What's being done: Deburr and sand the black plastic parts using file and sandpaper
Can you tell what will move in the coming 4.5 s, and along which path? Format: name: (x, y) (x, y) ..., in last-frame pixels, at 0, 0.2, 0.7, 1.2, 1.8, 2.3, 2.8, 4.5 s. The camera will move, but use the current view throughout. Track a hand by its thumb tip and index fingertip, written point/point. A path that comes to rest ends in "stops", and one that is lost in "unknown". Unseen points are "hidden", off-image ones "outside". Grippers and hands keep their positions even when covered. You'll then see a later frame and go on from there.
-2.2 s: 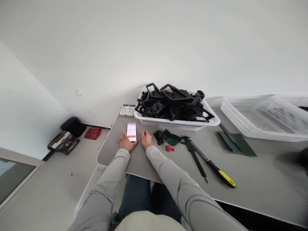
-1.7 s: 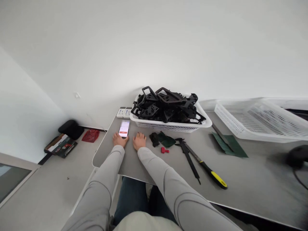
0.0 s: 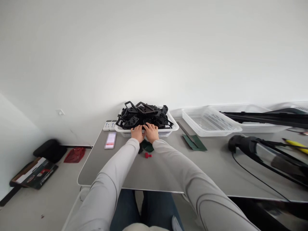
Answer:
black plastic bezel part: (145, 124) (145, 125) (144, 142) (134, 159) (136, 160) (135, 160) (136, 162) (137, 162)
black caliper: (167, 159) (167, 159) (167, 159) (167, 159) (166, 158) (169, 157) (148, 162) (150, 161)
left hand: (143, 133)/(143, 125) (142, 131)/(139, 123) (145, 138)/(145, 136) (128, 149)/(137, 151) (130, 150)/(137, 151) (129, 150)/(138, 151) (131, 151)/(138, 153) (132, 151)/(139, 152)
right hand: (145, 130)/(142, 125) (148, 127)/(145, 122) (152, 130)/(151, 125) (151, 159)/(149, 154) (162, 161)/(165, 154) (169, 159)/(171, 155) (145, 165)/(144, 161) (149, 163)/(148, 160)

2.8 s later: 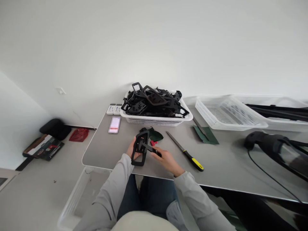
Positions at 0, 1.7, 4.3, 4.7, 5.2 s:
black caliper: (154, 151) (157, 149) (157, 150) (154, 162) (153, 167)
right hand: (151, 153)/(149, 148) (155, 151)/(153, 147) (156, 152)/(153, 147) (153, 164)/(151, 159) (151, 169)/(152, 165)

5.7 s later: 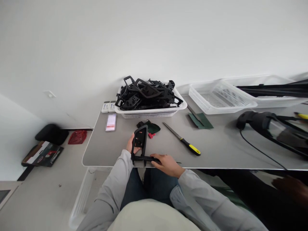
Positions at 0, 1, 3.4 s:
black plastic bezel part: (140, 142) (139, 139) (133, 134)
black caliper: (153, 159) (160, 147) (152, 130)
left hand: (134, 133)/(141, 133) (133, 130)/(140, 133) (132, 123)/(137, 123)
right hand: (153, 161)/(150, 156) (160, 149)/(161, 143) (149, 131)/(150, 125)

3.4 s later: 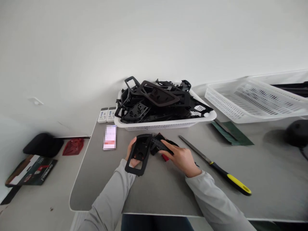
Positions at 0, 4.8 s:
right hand: (161, 151)/(161, 140) (164, 157)/(162, 148)

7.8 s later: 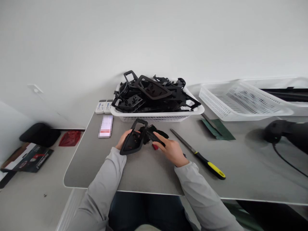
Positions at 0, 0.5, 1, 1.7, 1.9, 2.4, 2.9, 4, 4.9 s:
black plastic bezel part: (134, 138) (134, 137) (128, 135) (127, 134) (128, 134) (130, 136) (134, 137) (146, 158) (142, 163)
black caliper: (157, 139) (159, 137) (156, 141) (153, 142) (153, 143) (178, 132) (174, 139) (175, 143) (175, 143)
left hand: (133, 129)/(140, 132) (132, 131)/(139, 131) (125, 132)/(127, 129) (124, 132)/(124, 129) (124, 132)/(125, 129) (124, 130)/(130, 129) (126, 129)/(138, 130) (141, 136)/(140, 135) (141, 138)/(141, 137)
right hand: (154, 142)/(153, 132) (156, 138)/(156, 131) (153, 143)/(152, 135) (151, 145)/(150, 136) (150, 145)/(149, 137) (172, 134)/(174, 127) (168, 138)/(169, 131) (144, 139)/(144, 145) (178, 136)/(175, 133)

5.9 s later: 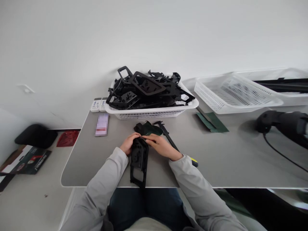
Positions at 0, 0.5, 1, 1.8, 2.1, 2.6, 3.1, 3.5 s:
black plastic bezel part: (139, 162) (139, 161) (138, 162) (136, 164) stops

